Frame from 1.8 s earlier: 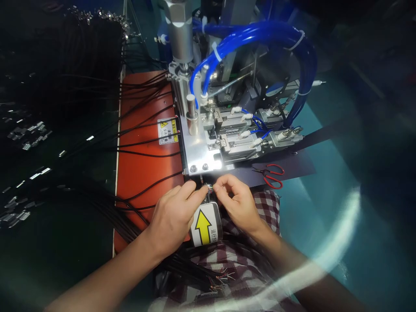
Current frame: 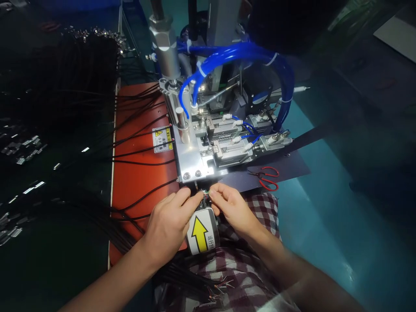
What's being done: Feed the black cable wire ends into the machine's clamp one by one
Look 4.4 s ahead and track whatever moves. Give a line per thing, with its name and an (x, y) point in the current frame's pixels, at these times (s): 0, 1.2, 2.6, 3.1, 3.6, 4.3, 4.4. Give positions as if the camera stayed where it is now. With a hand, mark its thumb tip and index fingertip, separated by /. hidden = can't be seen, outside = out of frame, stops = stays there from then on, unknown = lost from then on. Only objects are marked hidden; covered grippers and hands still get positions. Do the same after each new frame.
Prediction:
right hand: (208, 190)/(212, 199) (210, 191)/(212, 198) (208, 189)/(210, 195) (210, 190)/(210, 196) (210, 191)/(210, 196) (204, 191)/(203, 193) (204, 191)/(202, 196)

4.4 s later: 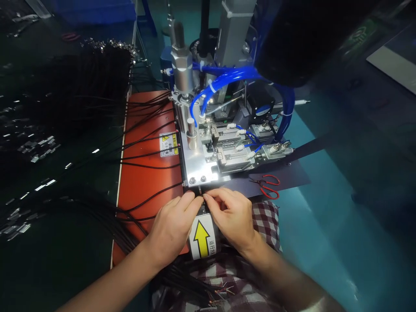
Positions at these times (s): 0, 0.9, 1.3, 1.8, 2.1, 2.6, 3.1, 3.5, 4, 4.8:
black cable with stripped wire ends: (200, 198) (202, 199) (203, 200) (201, 200) (201, 199) (202, 203) (193, 207) (183, 212) (173, 170) (173, 170)
left hand: (196, 208)/(203, 202) (194, 207)/(203, 203) (195, 206)/(204, 202) (192, 206)/(200, 207) (192, 206)/(201, 207) (189, 213)/(203, 201) (180, 222)/(192, 203) (170, 233)/(175, 208) (166, 233)/(174, 208) (143, 237)/(148, 250)
right hand: (208, 195)/(206, 200) (212, 200)/(213, 206) (216, 199)/(215, 206) (210, 194)/(213, 201) (210, 192)/(213, 198) (210, 194)/(212, 201) (210, 196)/(212, 202) (209, 197)/(212, 204) (232, 196)/(228, 203) (240, 211)/(232, 221)

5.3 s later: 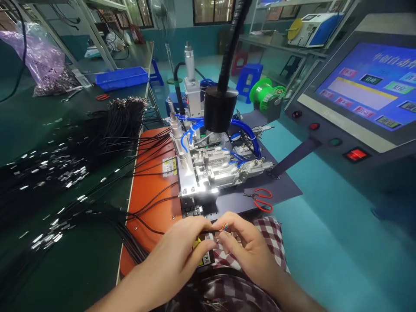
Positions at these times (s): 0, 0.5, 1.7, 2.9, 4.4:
black cable with stripped wire ends: (212, 230) (207, 226) (201, 226) stops
left hand: (209, 238)/(213, 235) (210, 229)/(207, 251) (203, 227)/(212, 238) (212, 225)/(209, 226) (207, 224)/(204, 233)
right hand: (221, 233)/(213, 231) (215, 224)/(212, 227) (210, 223)/(211, 228) (208, 227)/(210, 238) (212, 222)/(211, 229)

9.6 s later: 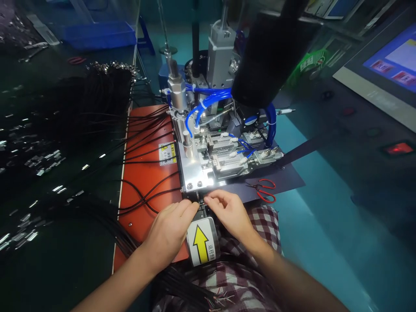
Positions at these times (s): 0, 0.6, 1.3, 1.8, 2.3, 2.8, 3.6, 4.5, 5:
black cable with stripped wire ends: (198, 203) (198, 203) (198, 204) (197, 206) (201, 205) (184, 213) (173, 198) (175, 192) (175, 192)
black cable with stripped wire ends: hidden hidden hidden hidden hidden hidden hidden (209, 254) (216, 238)
left hand: (191, 213)/(200, 207) (191, 212)/(200, 206) (189, 211)/(199, 209) (182, 218)/(196, 209) (193, 216)/(203, 205) (162, 235)/(173, 213) (157, 217)/(169, 200) (177, 242)/(174, 251) (195, 243)/(187, 256)
right hand: (207, 198)/(207, 204) (208, 197)/(212, 206) (208, 198)/(210, 205) (207, 197)/(211, 208) (208, 198)/(211, 207) (208, 199)/(211, 209) (230, 204)/(231, 213) (222, 264)/(219, 263) (225, 243)/(225, 249)

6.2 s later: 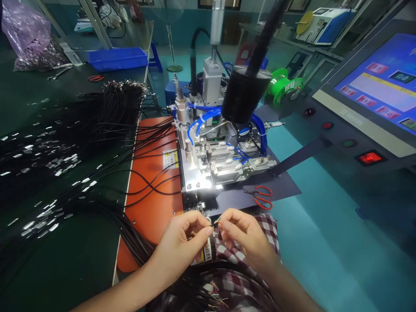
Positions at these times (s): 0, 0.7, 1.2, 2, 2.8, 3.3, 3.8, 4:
left hand: (215, 228)/(210, 236) (219, 231)/(211, 232) (216, 227)/(215, 232) (211, 224)/(205, 229) (212, 221)/(206, 225) (214, 223)/(209, 229) stops
right hand: (221, 221)/(224, 231) (217, 232)/(222, 239) (214, 235)/(220, 242) (212, 231)/(213, 237) (211, 221)/(213, 230) (214, 220)/(217, 228) (215, 223)/(215, 231) (214, 222)/(217, 233)

